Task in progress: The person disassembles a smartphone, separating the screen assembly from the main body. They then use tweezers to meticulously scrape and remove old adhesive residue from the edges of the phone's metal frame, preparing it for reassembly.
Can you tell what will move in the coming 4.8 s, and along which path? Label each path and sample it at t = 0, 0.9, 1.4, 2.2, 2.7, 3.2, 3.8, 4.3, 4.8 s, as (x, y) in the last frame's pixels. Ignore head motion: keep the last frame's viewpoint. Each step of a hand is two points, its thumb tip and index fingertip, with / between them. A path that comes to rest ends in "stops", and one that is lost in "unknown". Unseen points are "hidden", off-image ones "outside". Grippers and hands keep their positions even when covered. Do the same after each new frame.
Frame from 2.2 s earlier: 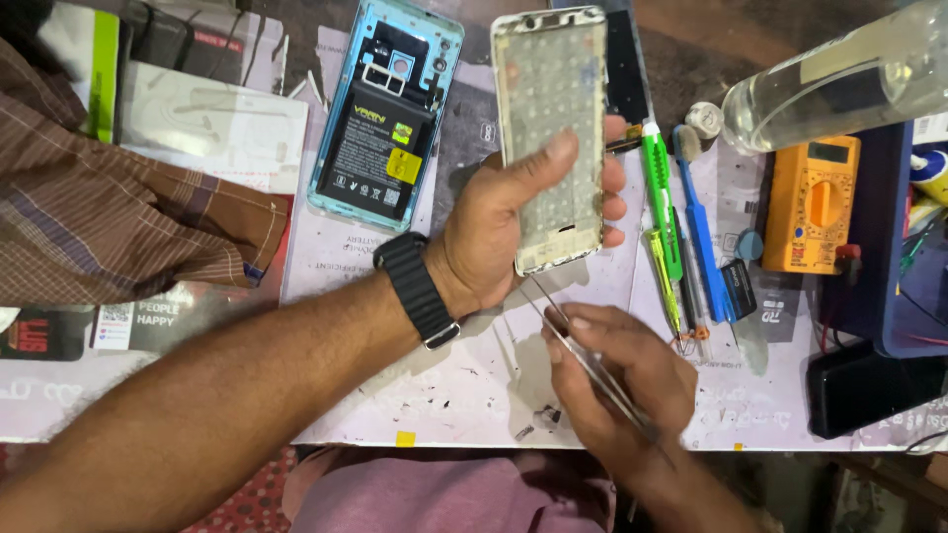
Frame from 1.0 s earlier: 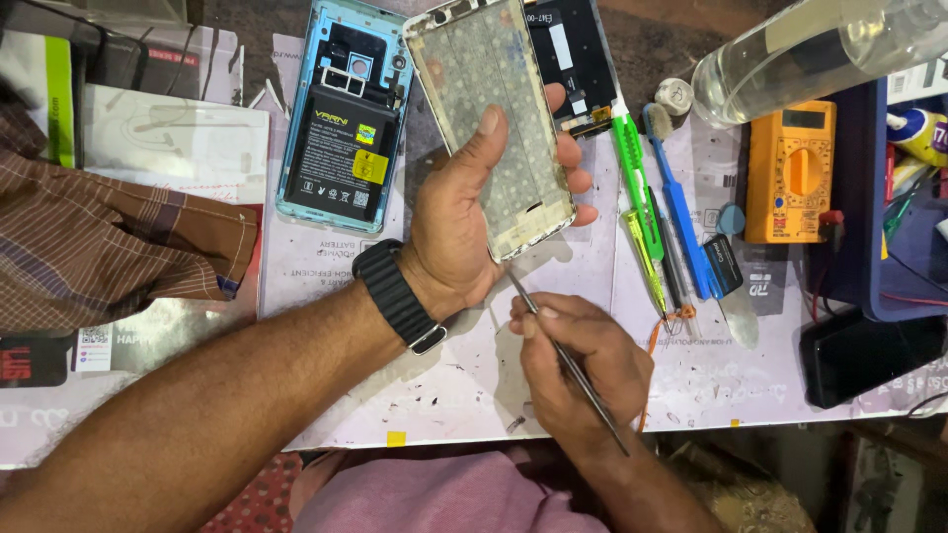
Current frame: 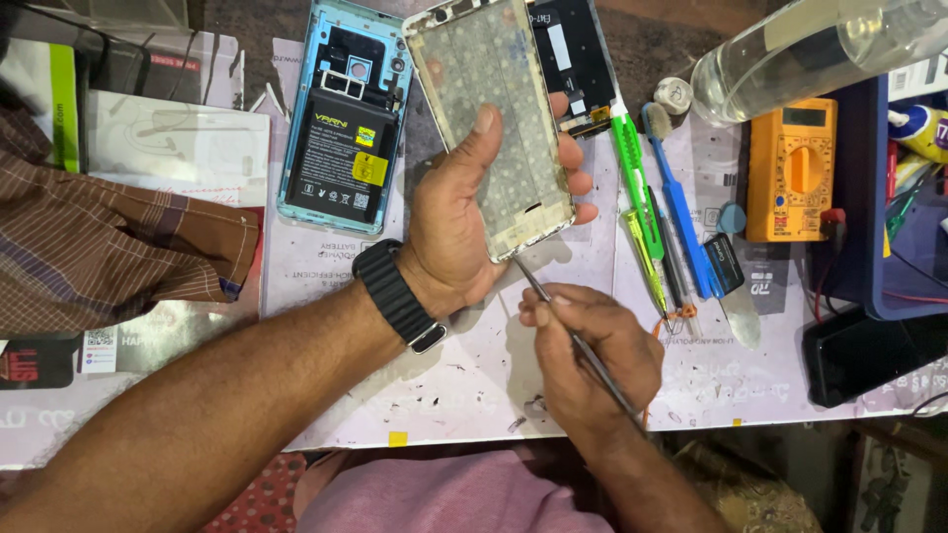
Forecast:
metal tweezers: (579, 343) (584, 346) (575, 347) (575, 350) (572, 346) (582, 338) (603, 323) (591, 330) (601, 324)
left hand: (479, 110)/(562, 104) (474, 107)/(564, 114) (475, 109)/(563, 116) (474, 104)/(563, 113) (473, 100)/(560, 112) (472, 96)/(556, 111) (466, 92)/(558, 104) stops
right hand: (540, 311)/(558, 306) (541, 312)/(559, 307) (535, 309)/(553, 304) (535, 311)/(552, 308) (532, 312)/(549, 306) (545, 305)/(562, 299) (560, 297)/(577, 288) (546, 297)/(567, 292) (554, 290)/(571, 286)

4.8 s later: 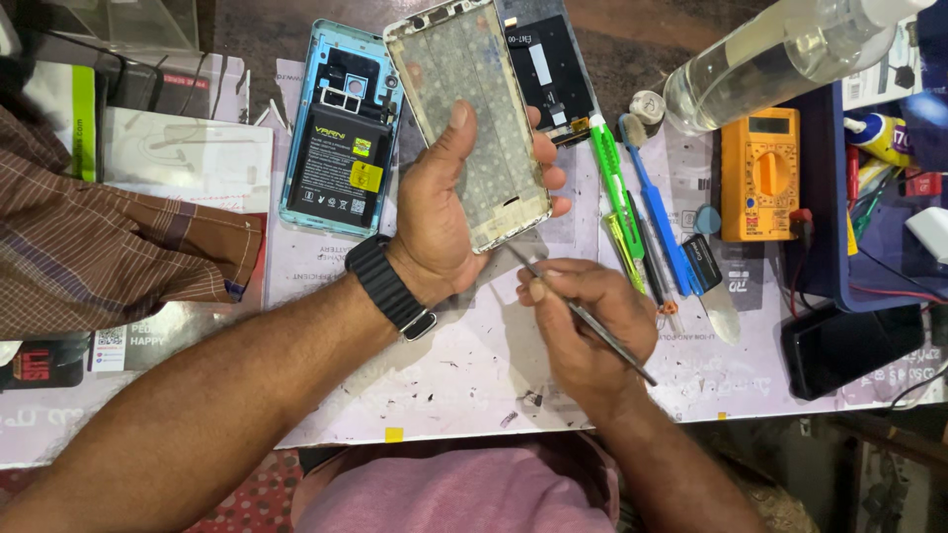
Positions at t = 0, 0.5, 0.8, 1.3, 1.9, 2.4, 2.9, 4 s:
white and silver metal phone frame: (468, 123) (470, 124) (472, 123) (470, 122) (468, 124) (496, 131) (488, 133) (486, 119)
metal tweezers: (581, 314) (583, 309) (580, 312) (577, 316) (599, 305) (547, 259) (535, 267) (566, 322)
left hand: (449, 103)/(533, 118) (450, 106)/(534, 120) (452, 105)/(535, 121) (451, 105)/(534, 120) (447, 106)/(535, 121) (477, 121)/(548, 133) (466, 119)/(544, 147) (473, 135)/(545, 147)
right hand: (537, 284)/(552, 279) (540, 289)/(552, 282) (539, 287)/(554, 278) (538, 289)/(553, 281) (558, 279)/(573, 269) (509, 256)/(523, 263) (509, 256)/(511, 263) (538, 304)/(544, 284)

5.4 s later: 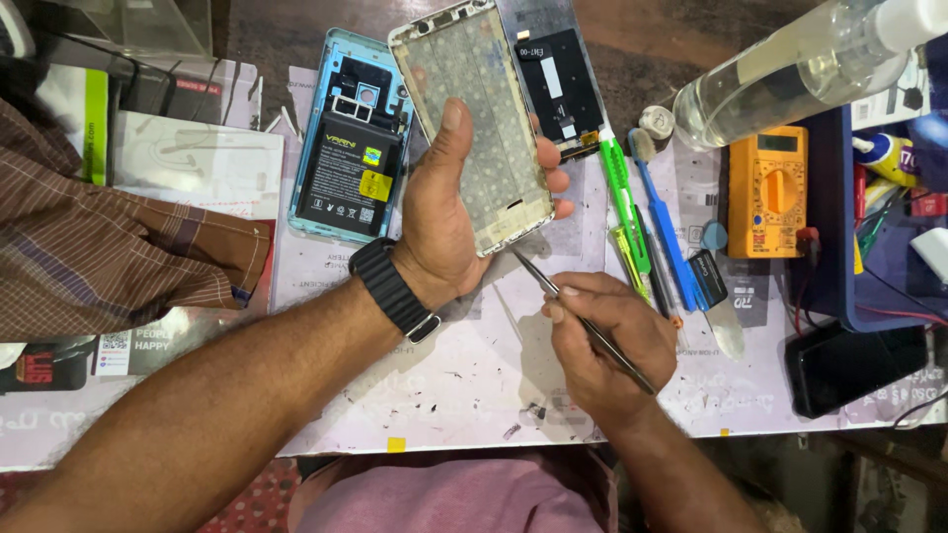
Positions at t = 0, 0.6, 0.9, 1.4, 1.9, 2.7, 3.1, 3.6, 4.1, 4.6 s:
metal tweezers: (584, 321) (581, 321) (594, 316) (596, 315) (587, 321) (578, 326) (593, 329) (588, 342) (587, 329) (592, 318)

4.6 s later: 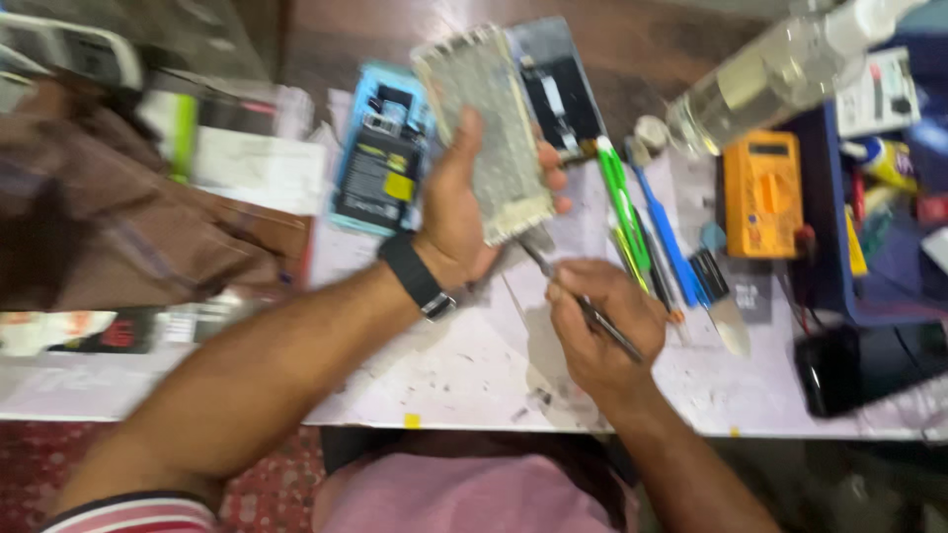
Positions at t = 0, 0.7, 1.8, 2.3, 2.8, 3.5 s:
white and silver metal phone frame: (486, 135) (498, 143) (492, 131) (496, 132) (498, 112) (499, 142)
metal tweezers: (582, 302) (578, 307) (571, 291) (575, 291) (591, 279) (732, 365)
left hand: (458, 119)/(529, 139) (474, 118)/(541, 138) (469, 106)/(533, 127) (472, 104)/(536, 126) (475, 84)/(541, 106) (480, 125)/(545, 151)
right hand: (557, 297)/(568, 284) (559, 293)/(567, 281) (550, 280)/(557, 266) (553, 277)/(562, 267) (562, 265)/(574, 258) (672, 351)/(673, 324)

